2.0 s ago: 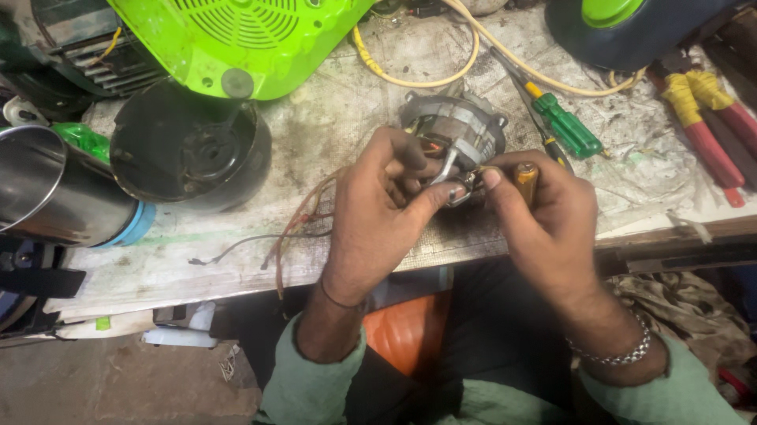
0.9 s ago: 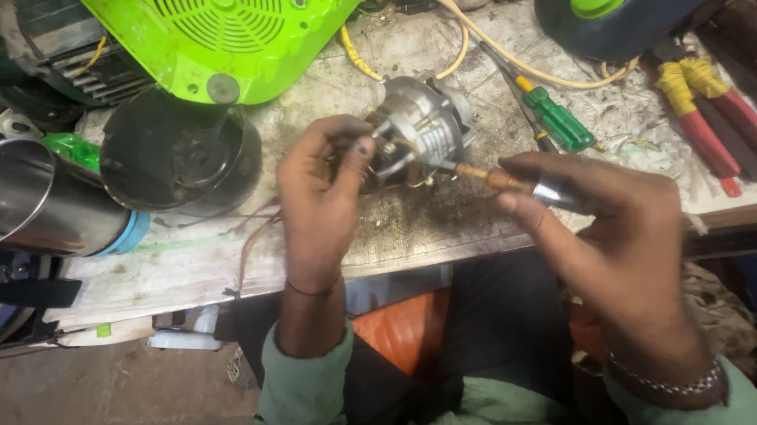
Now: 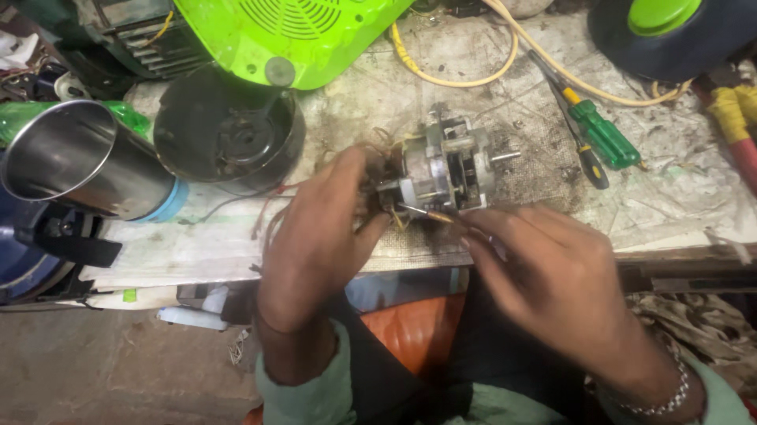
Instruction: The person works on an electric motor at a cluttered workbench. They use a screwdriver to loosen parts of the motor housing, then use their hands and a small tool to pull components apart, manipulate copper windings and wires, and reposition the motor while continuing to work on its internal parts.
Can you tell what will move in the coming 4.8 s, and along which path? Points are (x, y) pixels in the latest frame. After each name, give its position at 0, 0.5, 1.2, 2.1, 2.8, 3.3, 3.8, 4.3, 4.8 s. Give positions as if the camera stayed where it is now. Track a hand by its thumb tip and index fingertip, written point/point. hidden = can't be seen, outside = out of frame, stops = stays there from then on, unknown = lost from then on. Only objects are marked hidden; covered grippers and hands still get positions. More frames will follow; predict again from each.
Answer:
metal electric motor with wires: (440, 171) (445, 168) (449, 167) (454, 165) (454, 162) (449, 164) stops
orange-handled tester screwdriver: (461, 224) (432, 218) (446, 221) (453, 218) (454, 216) (454, 217) (448, 224) stops
left hand: (386, 218)/(373, 166) (381, 199)/(387, 158) (383, 207)/(389, 181) (388, 206)/(392, 178) (389, 200)/(400, 172) (383, 204)/(393, 177) stops
right hand: (473, 244)/(470, 214) (436, 248)/(439, 220) (450, 243)/(449, 213) (456, 236)/(456, 213) (457, 228)/(462, 207) (454, 238)/(459, 212) (444, 241)/(452, 214) stops

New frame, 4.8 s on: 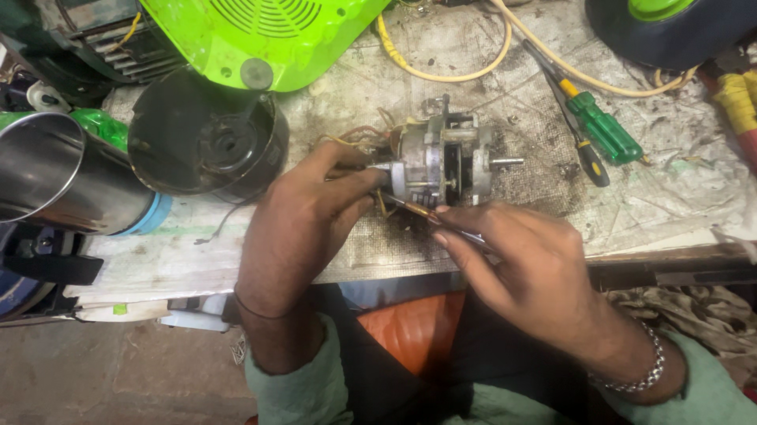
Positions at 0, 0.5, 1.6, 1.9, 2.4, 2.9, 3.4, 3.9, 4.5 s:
metal electric motor with wires: (439, 159) (439, 160) (438, 159) (441, 158) (442, 154) (441, 155) (477, 141) (476, 139) (487, 137)
orange-handled tester screwdriver: (442, 221) (443, 221) (438, 217) (444, 211) (452, 203) (487, 199) (534, 124) (536, 124) (551, 114)
left hand: (371, 205)/(383, 175) (372, 203)/(384, 175) (373, 203)/(382, 173) (374, 204)/(384, 176) (378, 202)/(382, 181) (384, 194)/(385, 168) (440, 183)/(432, 161) (453, 191)/(444, 166) (462, 198)/(459, 150)
right hand: (440, 239)/(448, 212) (438, 238)/(443, 210) (437, 237)/(442, 213) (443, 223)/(442, 207) (461, 218)/(465, 208) (522, 214)/(498, 208) (470, 201)/(495, 158) (489, 177)/(504, 174) (510, 163)/(521, 156)

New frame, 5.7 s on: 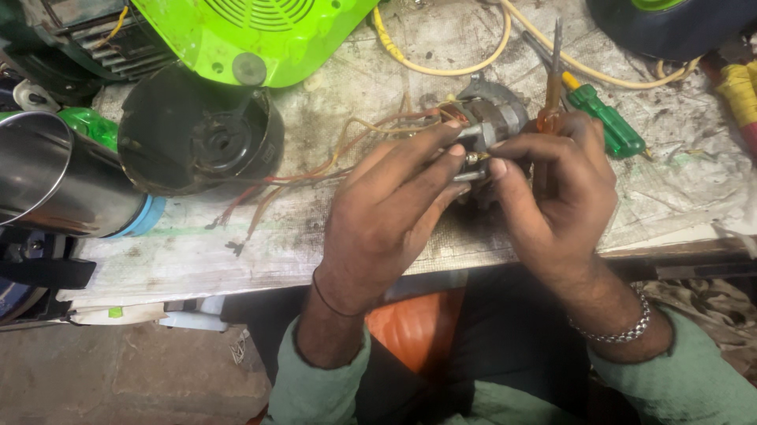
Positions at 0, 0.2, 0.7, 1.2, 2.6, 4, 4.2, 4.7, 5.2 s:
metal electric motor with wires: (486, 130) (486, 129) (482, 131) (477, 136) (479, 135) (480, 133) (479, 135) (483, 141) (480, 144)
orange-handled tester screwdriver: (551, 114) (546, 121) (540, 123) (526, 143) (556, 107) (551, 133) (572, 121) (644, 75) (620, 83)
small carbon brush with spring: (473, 158) (474, 161) (480, 170) hidden (491, 171) (493, 174) (496, 168) (591, 119) (547, 130)
left hand: (465, 192)/(460, 149) (463, 195)/(458, 155) (477, 208)/(471, 163) (478, 216)/(475, 170) (481, 212)/(476, 166) (490, 196)/(479, 148) (487, 198)/(478, 144) (485, 200)/(477, 145) (487, 208)/(485, 165)
right hand: (495, 159)/(507, 149) (490, 169)/(500, 145) (498, 175)/(504, 151) (495, 181)/(501, 161) (509, 162)/(521, 153) (502, 179)/(513, 148) (511, 167)/(525, 145) (575, 136)/(600, 101) (571, 139)/(582, 123)

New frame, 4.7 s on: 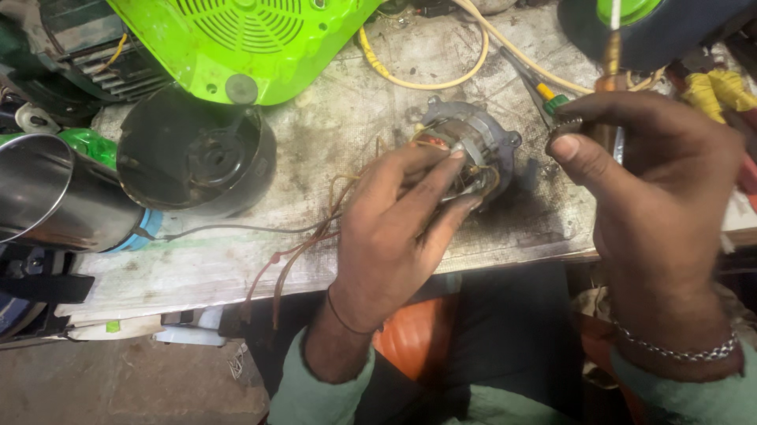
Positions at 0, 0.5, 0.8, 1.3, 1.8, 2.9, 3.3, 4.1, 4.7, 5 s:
orange-handled tester screwdriver: (610, 85) (591, 92) (588, 97) (554, 116) (662, 72) (519, 149) (517, 146) (510, 163) (546, 135) (534, 136)
small carbon brush with spring: (565, 126) (526, 138) (516, 124) (528, 150) hidden hidden hidden hidden hidden hidden
left hand: (472, 206)/(461, 154) (474, 214)/(469, 173) (472, 213)/(467, 172) (479, 216)/(468, 169) (472, 220)/(458, 164) (468, 226)/(468, 178) (472, 230)/(461, 182) (467, 232)/(459, 184) (435, 200)/(436, 128) (431, 189)/(419, 128)
right hand: (552, 143)/(572, 110) (550, 146)/(558, 130) (545, 151)/(553, 140) (533, 172)/(536, 157) (599, 113)/(626, 107) (490, 208)/(500, 184) (479, 204)/(487, 176) (483, 209)/(481, 184) (503, 199)/(530, 168) (502, 189)/(523, 168)

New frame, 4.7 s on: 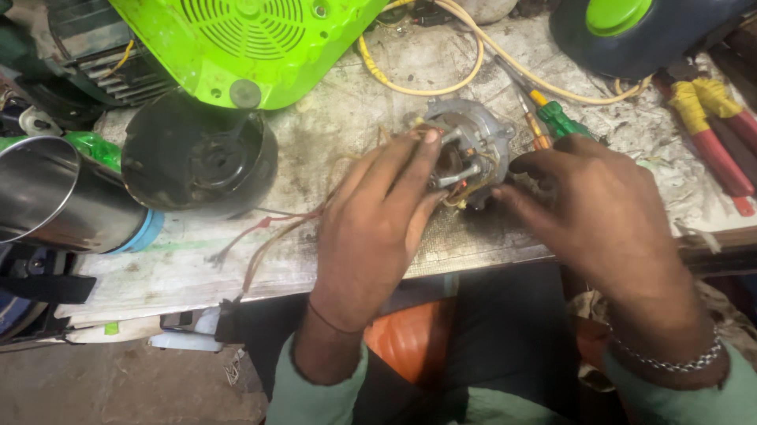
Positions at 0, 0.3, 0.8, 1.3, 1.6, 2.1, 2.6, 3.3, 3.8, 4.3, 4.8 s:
metal electric motor with wires: (464, 149) (460, 149) (432, 141) (457, 152) (432, 144) (431, 133) (432, 122) (435, 122) (441, 121) (436, 122) (440, 134)
orange-handled tester screwdriver: (541, 141) (529, 141) (532, 131) (547, 118) (539, 106) (485, 177) (454, 197) (455, 199) (448, 192) (457, 199) (518, 176)
left hand: (433, 203)/(433, 132) (429, 193)/(417, 133) (374, 154)/(371, 122) (403, 153)/(414, 138) (428, 217)/(378, 118) (425, 201)/(381, 133) (418, 185)/(377, 125) (428, 183)/(383, 122) (429, 178)/(399, 127) (420, 184)/(397, 133) (419, 202)/(403, 151)
right hand: (499, 203)/(525, 173) (498, 194)/(518, 173) (476, 215)/(518, 152) (508, 159)/(521, 154) (497, 152)/(508, 133) (483, 200)/(474, 156) (457, 213)/(451, 183) (459, 215)/(446, 192) (454, 215)/(446, 176) (455, 211)/(450, 172) (504, 198)/(512, 164)

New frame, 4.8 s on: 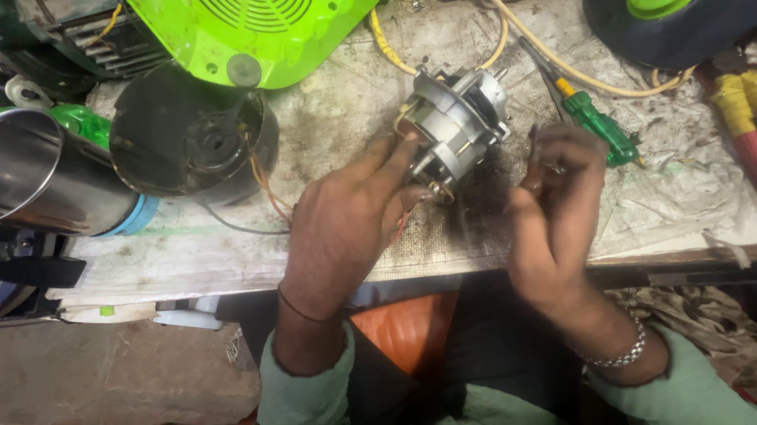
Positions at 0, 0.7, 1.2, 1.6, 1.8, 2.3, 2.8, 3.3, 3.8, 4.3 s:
metal electric motor with wires: (453, 122) (445, 119) (442, 123) (442, 123) (444, 123) (449, 128) (442, 115) (445, 137) (448, 142) (449, 146)
orange-handled tester screwdriver: (533, 171) (503, 186) (498, 191) (498, 191) (498, 190) (497, 194) (504, 183) (495, 185) (472, 210) (466, 217)
left hand: (426, 194)/(413, 139) (406, 198)/(427, 176) (406, 200)/(427, 174) (405, 199)/(430, 171) (410, 199)/(432, 170) (427, 227)/(423, 180) (410, 189)/(410, 150) (391, 201)/(383, 153) (400, 204)/(391, 145) (401, 198)/(392, 150)
right hand: (516, 193)/(528, 157) (477, 196)/(498, 131) (469, 205)/(491, 134) (467, 205)/(489, 133) (467, 209)/(489, 135) (481, 204)/(491, 130) (496, 208)/(502, 133) (487, 204)/(510, 168) (487, 228)/(484, 210) (489, 229)/(471, 214)

